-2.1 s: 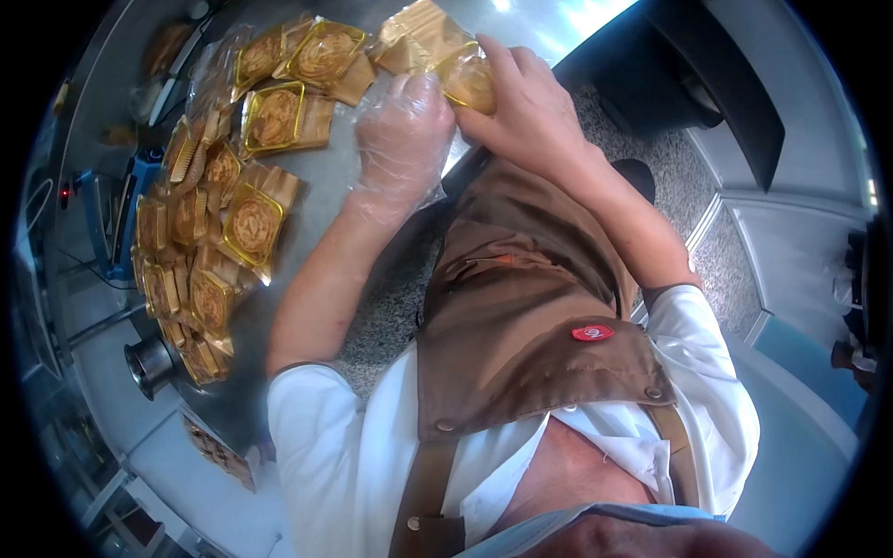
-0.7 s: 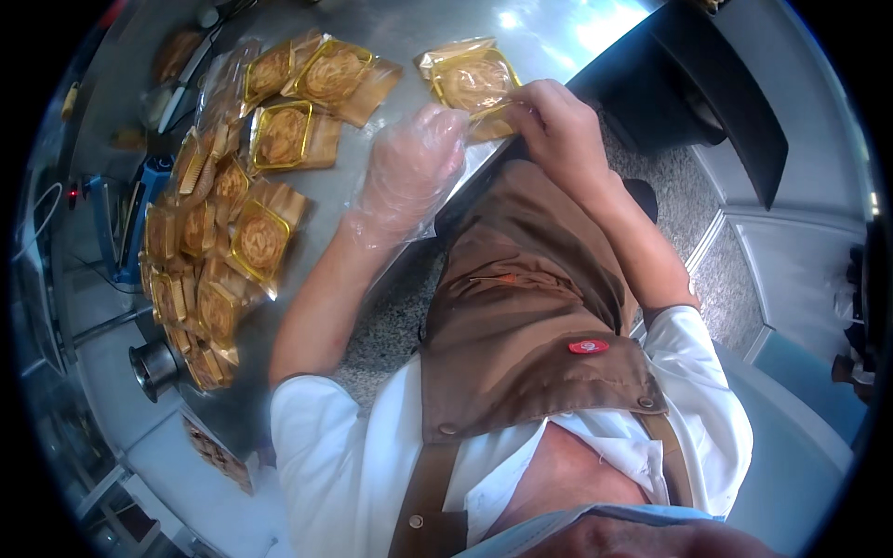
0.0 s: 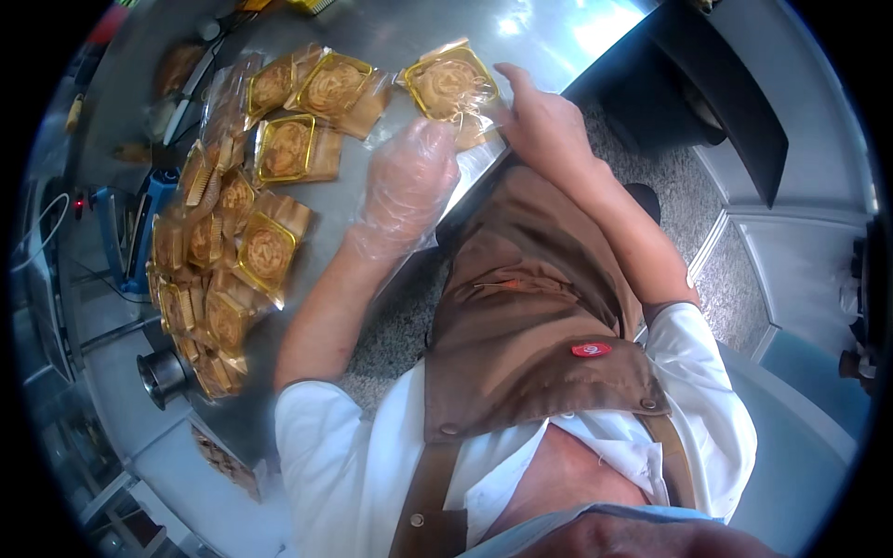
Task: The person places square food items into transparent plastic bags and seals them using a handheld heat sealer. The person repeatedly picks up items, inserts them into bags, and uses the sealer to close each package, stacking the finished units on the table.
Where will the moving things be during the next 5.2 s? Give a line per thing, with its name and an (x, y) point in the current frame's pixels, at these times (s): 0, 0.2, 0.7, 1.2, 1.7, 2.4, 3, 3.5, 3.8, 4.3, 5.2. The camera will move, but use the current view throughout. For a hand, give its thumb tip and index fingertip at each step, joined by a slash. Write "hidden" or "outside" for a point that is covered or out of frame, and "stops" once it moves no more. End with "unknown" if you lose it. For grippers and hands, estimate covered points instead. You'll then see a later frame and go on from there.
bagged mooncake in gold tray: (451, 86) (459, 80) (455, 95) (449, 31) (336, 7) stops
left hand: (444, 149)/(446, 143) (445, 142)/(441, 115) (445, 135)/(433, 122) (474, 137)/(464, 95) (478, 143)/(472, 117) (421, 182)/(415, 166) (307, 263)/(296, 268) (311, 269)/(308, 272) (327, 259)/(320, 269) (327, 253)/(323, 273) (347, 262)/(338, 272)
right hand: (495, 110)/(504, 87) (499, 113)/(511, 98) (478, 145)/(487, 139) (480, 55)/(484, 46) (471, 42)/(471, 41) (435, 55)/(437, 56) (439, 52)/(434, 48) (433, 61)/(430, 54) (469, 44)/(463, 39) (436, 59)/(431, 61) (587, 550)/outside

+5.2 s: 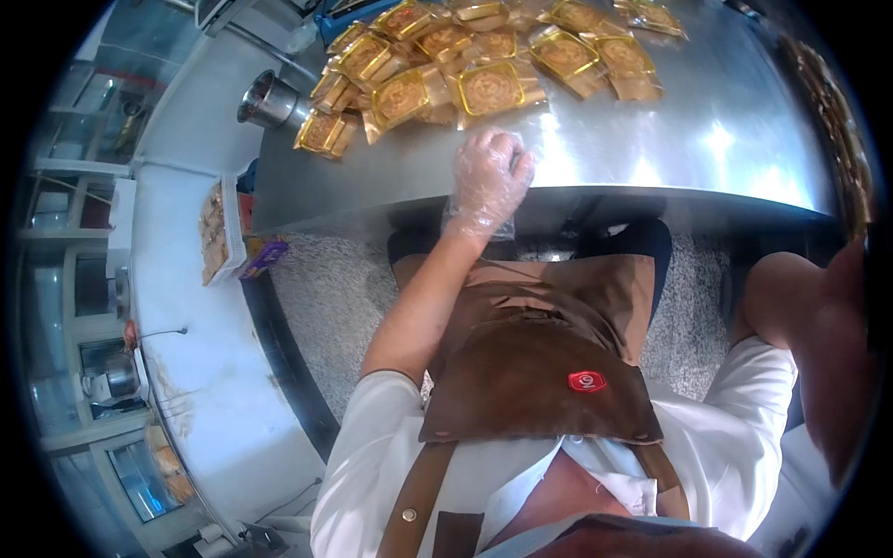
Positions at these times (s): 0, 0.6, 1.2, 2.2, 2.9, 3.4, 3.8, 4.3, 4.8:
blue heat sealer: (349, 14) (349, 14) (349, 14) (378, 1) outside outside outside outside outside
left hand: (531, 154)/(517, 153) (526, 172)/(517, 167) (529, 177)/(518, 168) (599, 175)/(591, 168) (597, 167)/(590, 162) (598, 169)/(593, 162) (597, 168)/(589, 160) (584, 148)/(580, 132) (545, 113)/(537, 103)

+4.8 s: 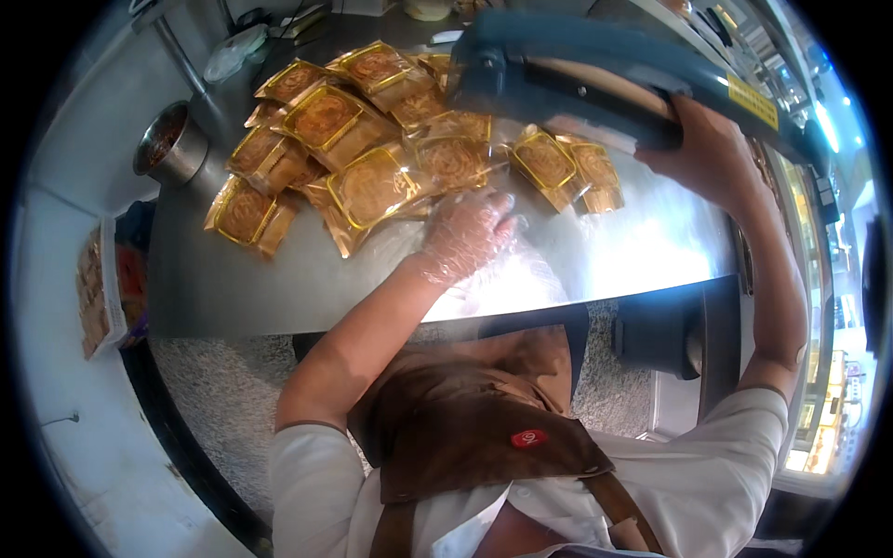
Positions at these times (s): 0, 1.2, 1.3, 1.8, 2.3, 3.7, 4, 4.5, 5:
blue heat sealer: (607, 95) (508, 209) (501, 207) (494, 214) (519, 212) stops
bagged mooncake in gold tray: (596, 172) (596, 172) (596, 172) (596, 172) (650, 185) (570, 340) (566, 307) (559, 273) (555, 266)
left hand: (510, 223)/(501, 210) (391, 195)/(397, 177) (384, 200)/(386, 179) (388, 194)/(382, 162) (446, 296)/(442, 267) (552, 341)/(535, 304) (547, 304)/(517, 262) (535, 274)/(530, 238) (525, 278)/(528, 253)
right hand: (647, 152)/(659, 110) (553, 254)/(558, 217) (545, 252)/(548, 218) (616, 206)/(620, 185) (660, 172)/(661, 165) (593, 296)/(587, 285) (565, 325)/(587, 277) (558, 290)/(569, 241) (558, 284)/(570, 234)

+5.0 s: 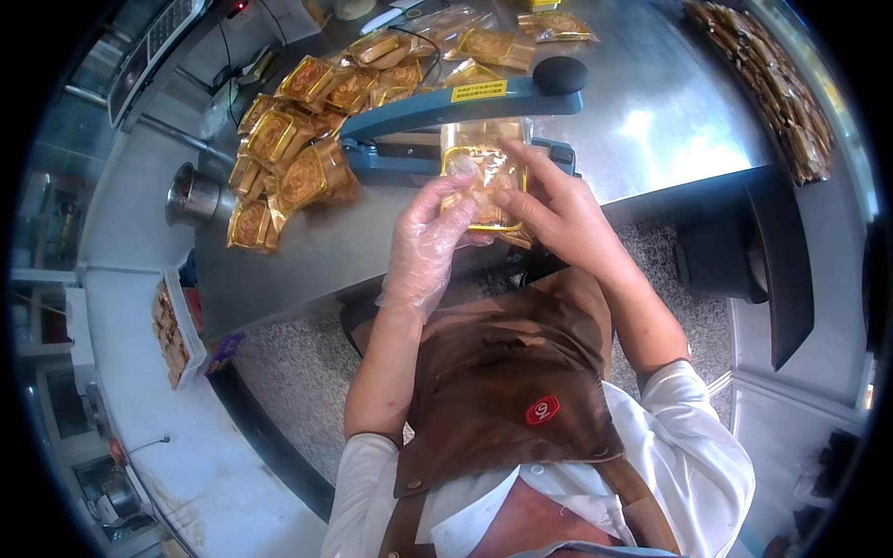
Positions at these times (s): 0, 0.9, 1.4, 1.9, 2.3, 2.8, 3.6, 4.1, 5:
bagged mooncake in gold tray: (557, 27) (557, 27) (557, 27) (557, 27) (557, 27) (557, 27) (557, 27) (550, 23) (650, 92)
bagged mooncake in gold tray: (486, 181) (483, 184) (481, 187) (482, 190) (480, 191) (483, 204) (664, 127) (663, 45) (663, 45)
left hand: (470, 203)/(472, 179) (466, 195)/(470, 175) (464, 200)/(468, 179) (462, 207)/(449, 171) (452, 198)/(424, 166) (458, 218)/(429, 181) (528, 257)/(499, 206) (489, 248)/(475, 217) (508, 246)/(507, 223)
right hand: (504, 200)/(507, 146) (579, 133)/(567, 105) (574, 141)/(565, 118) (579, 151)/(566, 126) (577, 148)/(565, 124) (590, 128)/(588, 81) (684, 137)/(671, 143) (567, 53)/(557, 24) (677, 89)/(667, 75)

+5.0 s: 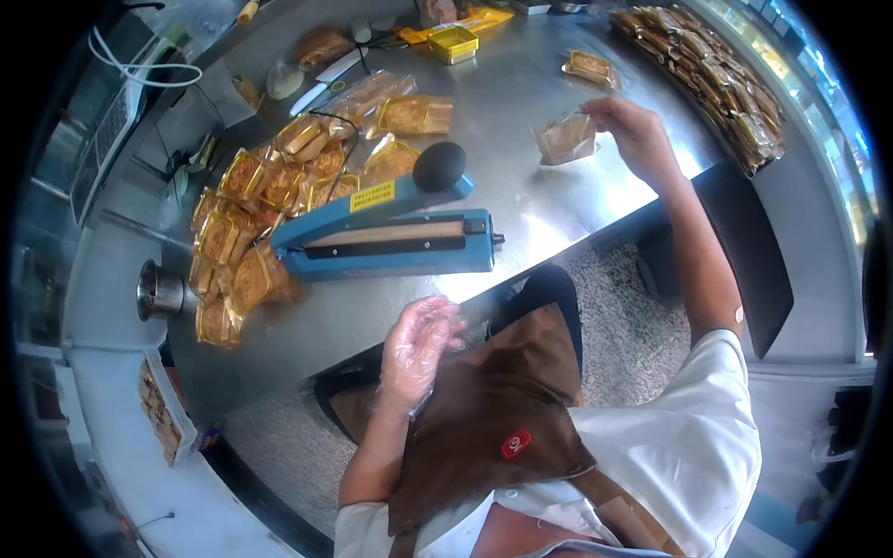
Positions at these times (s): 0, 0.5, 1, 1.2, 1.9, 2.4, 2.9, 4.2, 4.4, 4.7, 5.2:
bagged mooncake in gold tray: (567, 138) (516, 390) (423, 358) (437, 342) (417, 281) (444, 286) (420, 263) (420, 283) (418, 292) (419, 300) (392, 271)
left hand: (445, 324)/(443, 300) (475, 343)/(530, 321) (417, 355)/(381, 327) (410, 358)/(382, 324) (410, 308)/(412, 282) (433, 313)/(437, 288) (408, 294)/(409, 269) (399, 300)/(398, 276) (397, 310)/(395, 279) (398, 314)/(395, 285) (379, 291)/(380, 270)
right hand: (601, 120)/(588, 109) (551, 332)/(544, 335) (472, 333)/(472, 316) (470, 291)/(472, 291) (479, 216)/(480, 201) (486, 185)/(486, 135) (482, 250)/(484, 226) (495, 213)/(478, 193) (497, 223)/(479, 201) (499, 221)/(476, 203) (479, 216)/(463, 201)

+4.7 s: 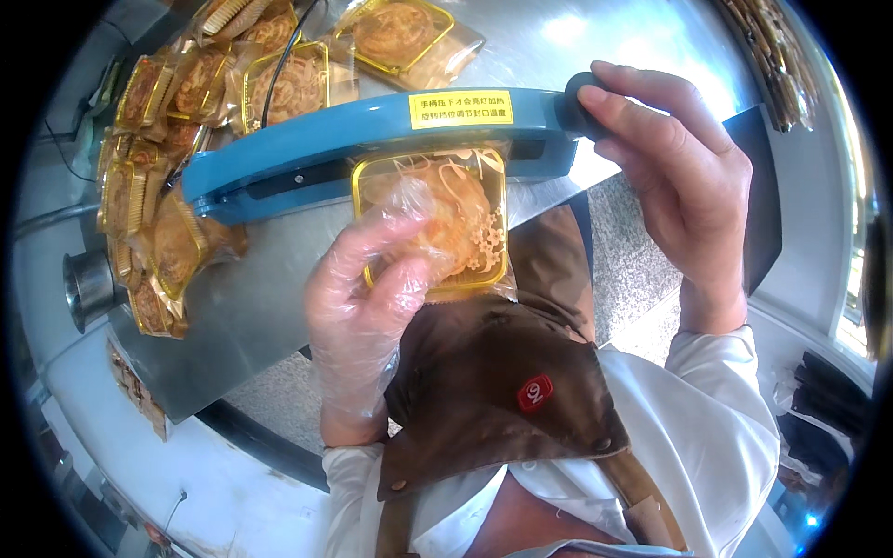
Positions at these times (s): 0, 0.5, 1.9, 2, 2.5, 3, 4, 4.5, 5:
bagged mooncake in gold tray: (431, 223) (374, 172) (696, 3) (696, 3) (696, 3) (696, 3) (696, 3) (696, 3) hidden
blue heat sealer: (381, 149) (377, 135) (377, 128) (377, 128) (377, 128) (377, 128) (377, 128) (377, 128) (362, 166)
bagged mooncake in gold tray: outside outside outside outside outside (733, 227) (509, 331) (466, 235) (440, 219)
left hand: (422, 268)/(415, 222) (383, 230)/(379, 190) (482, 270)/(459, 213) (445, 259)/(431, 217) (450, 253)/(436, 215) (530, 275)/(505, 215) (481, 275)/(477, 214) (444, 239)/(423, 175) (426, 228)/(420, 178)
right hand: (607, 136)/(586, 101) (584, 123)/(569, 94) (683, 30)/(667, 36) (627, 14)/(615, 20) outside (728, 143)/(728, 126) (545, 285)/(526, 224) (487, 196)/(461, 130) (696, 81)/outside

